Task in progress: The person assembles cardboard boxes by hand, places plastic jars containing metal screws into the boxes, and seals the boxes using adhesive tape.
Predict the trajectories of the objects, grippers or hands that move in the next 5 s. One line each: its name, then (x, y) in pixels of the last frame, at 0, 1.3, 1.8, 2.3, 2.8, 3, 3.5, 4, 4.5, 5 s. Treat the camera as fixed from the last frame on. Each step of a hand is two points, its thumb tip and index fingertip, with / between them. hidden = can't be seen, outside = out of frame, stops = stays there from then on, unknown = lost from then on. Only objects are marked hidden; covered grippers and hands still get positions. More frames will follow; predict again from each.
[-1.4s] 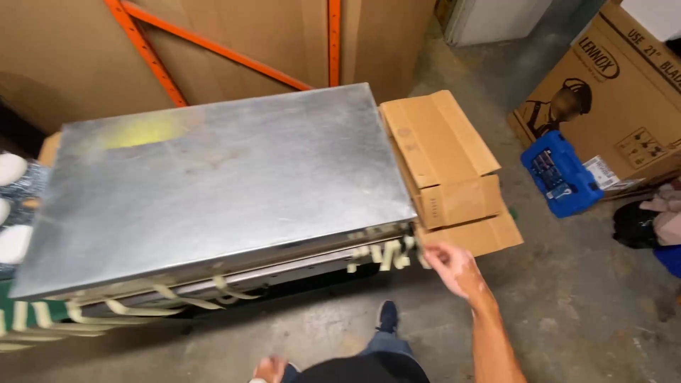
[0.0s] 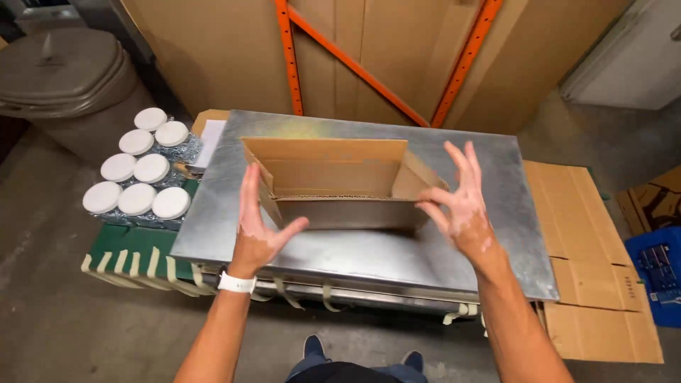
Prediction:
brown cardboard box: (335, 183) (334, 207) (335, 201) (338, 204) (344, 205) (339, 202) (327, 204) (327, 204) (337, 200) (336, 199)
strip of masking tape: (327, 298) (327, 298) (327, 298) (326, 280) (320, 237) (334, 215) (330, 175) (320, 171) (327, 184) (328, 182)
left hand: (306, 221)/(250, 165) (295, 191)/(289, 174) (311, 288)/(303, 289) (327, 283)/(323, 290) (315, 204)/(311, 204) (300, 158)/(301, 158) (289, 159)/(291, 163) (262, 153)/(265, 156) (270, 179)/(271, 182) (271, 176)/(259, 186)
right hand: (415, 202)/(422, 198) (362, 201)/(361, 187) (319, 202)/(324, 181) (322, 202)/(327, 182) (319, 200)/(325, 188) (316, 178)/(320, 190) (343, 182)/(349, 191) (347, 183)/(357, 193) (353, 187)/(360, 192) (355, 185)/(360, 192)

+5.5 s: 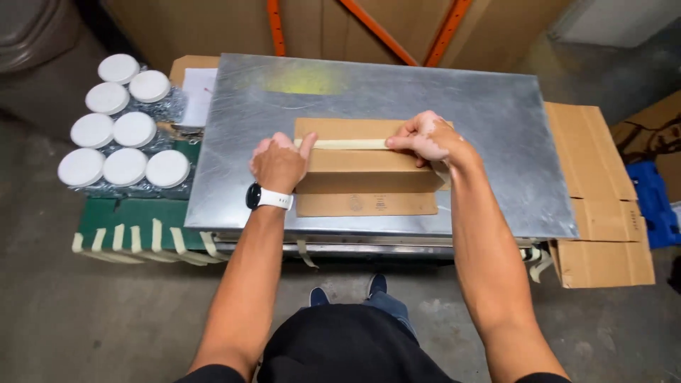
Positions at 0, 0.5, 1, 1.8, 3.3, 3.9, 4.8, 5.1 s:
brown cardboard box: (367, 162) (377, 162) (377, 163) (379, 164) (308, 160) (311, 172) (320, 169) (311, 166)
white-lidded plastic jar of screws: (169, 174) (169, 174) (169, 174) (169, 174) (169, 174) (169, 174) (159, 171) outside
strip of masking tape: (360, 144) (380, 145) (379, 150) (380, 152) hidden hidden hidden hidden
left hand: (315, 134)/(286, 149) (317, 134)/(292, 156) (317, 135)/(293, 156) (314, 134)/(296, 157) (225, 161)/(225, 173) (200, 170)/(219, 158) (168, 192)/(173, 140) (52, 98)/outside
right hand: (392, 144)/(401, 149) (453, 145)/(459, 158) (452, 150)/(454, 170) (449, 160)/(444, 148) (339, 201)/(325, 132) (342, 206)/(322, 138) (340, 203)/(337, 118) (325, 208)/(341, 131)

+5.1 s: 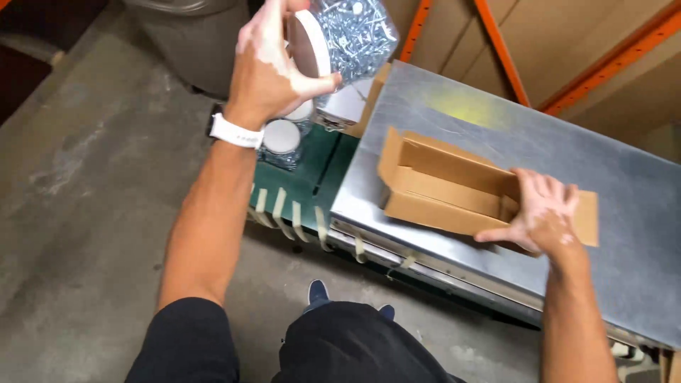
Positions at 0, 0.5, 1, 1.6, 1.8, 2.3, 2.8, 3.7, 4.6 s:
brown cardboard box: (468, 194) (470, 194) (471, 186) (470, 183) (470, 184) (473, 189) (472, 189) (482, 191) (470, 186)
white-lidded plastic jar of screws: (346, 40) (489, 188) (489, 182) (489, 182) (489, 182) hidden hidden hidden hidden
strip of masking tape: (406, 263) (406, 263) (406, 263) (406, 263) (406, 263) (406, 263) (402, 255) (459, 187) (453, 170)
left hand: (338, 77)/(309, 16) (443, 204)/(460, 154) (415, 184)/(412, 165) (423, 172)/(403, 135) (423, 171)/(394, 117) (416, 178)/(411, 157) (417, 257)/(405, 248) (454, 142)/(448, 142) (391, 140)/(392, 154)
right hand: (477, 240)/(516, 171) (466, 238)/(511, 164) (483, 250)/(538, 182) (520, 203)/(588, 170) (506, 201)/(586, 159) (456, 209)/(456, 177) (456, 208)/(461, 179) (455, 185)/(457, 188) (503, 191)/(502, 201)

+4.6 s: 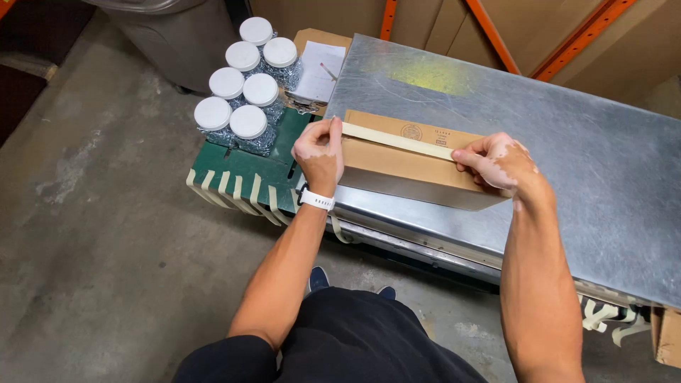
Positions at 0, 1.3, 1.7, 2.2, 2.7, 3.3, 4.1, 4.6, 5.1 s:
brown cardboard box: (420, 157) (423, 157) (421, 156) (426, 154) (422, 152) (513, 153) (657, 100) stops
brown cardboard box: (668, 335) (668, 335) (668, 335) (668, 335) (668, 335) (668, 335) (668, 335) outside outside
strip of masking tape: (404, 143) (423, 146) (425, 149) (425, 146) (424, 145) (517, 146) (665, 86) stops
left hand: (339, 119)/(342, 132) (362, 128)/(335, 134) (356, 128)/(339, 141) (359, 128)/(337, 144) (363, 133)/(345, 149) (470, 152)/(442, 129) (614, 88)/(577, 77) (636, 202)/(615, 163) outside
right hand: (457, 160)/(458, 170) (493, 160)/(499, 171) (504, 160)/(507, 177) (458, 145)/(454, 148) (492, 179)/(498, 164) (560, 196)/(598, 172) outside outside outside

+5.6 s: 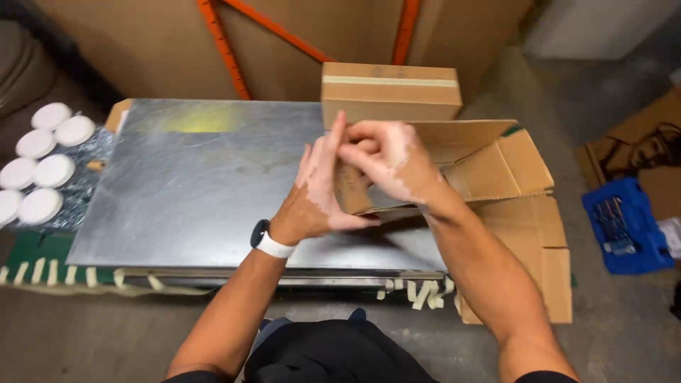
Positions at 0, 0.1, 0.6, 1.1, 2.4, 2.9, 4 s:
brown cardboard box: (442, 170) (397, 168) (223, 180) (143, 193) (139, 196) (159, 189) (151, 196)
strip of masking tape: (160, 285) (160, 285) (160, 285) (160, 285) (143, 290) (50, 276) (123, 175)
left hand: (383, 227)/(343, 118) (338, 223)/(290, 118) (185, 230)/(162, 170) (86, 194)/(54, 166) (148, 288)/(158, 286) (18, 221)/(25, 212) (76, 176)/(90, 171)
right hand: (350, 142)/(348, 144) (335, 158)/(324, 127) (273, 202)/(280, 185) (191, 187)/(202, 137) (113, 210)/(109, 183) (116, 189)/(139, 195) (184, 166)/(190, 174)

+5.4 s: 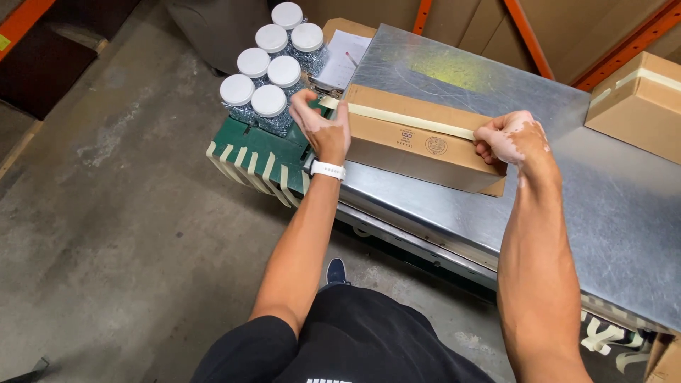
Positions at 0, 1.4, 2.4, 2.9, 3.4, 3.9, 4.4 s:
brown cardboard box: (420, 140) (427, 145) (436, 144) (431, 121) (413, 146) (408, 150) (420, 155)
strip of masking tape: (410, 120) (432, 134) (438, 133) (420, 137) hidden hidden hidden
left hand: (345, 102)/(312, 97) (355, 100)/(343, 113) (362, 101)/(347, 116) (347, 86)/(353, 106) (321, 109)/(318, 135) (337, 120)/(320, 146) (339, 120)/(335, 117)
right hand: (478, 140)/(474, 148) (512, 153)/(503, 178) (512, 175)/(509, 155) (482, 157)/(513, 131) (431, 210)/(447, 221) (415, 186)/(438, 118) (414, 198)/(429, 125)

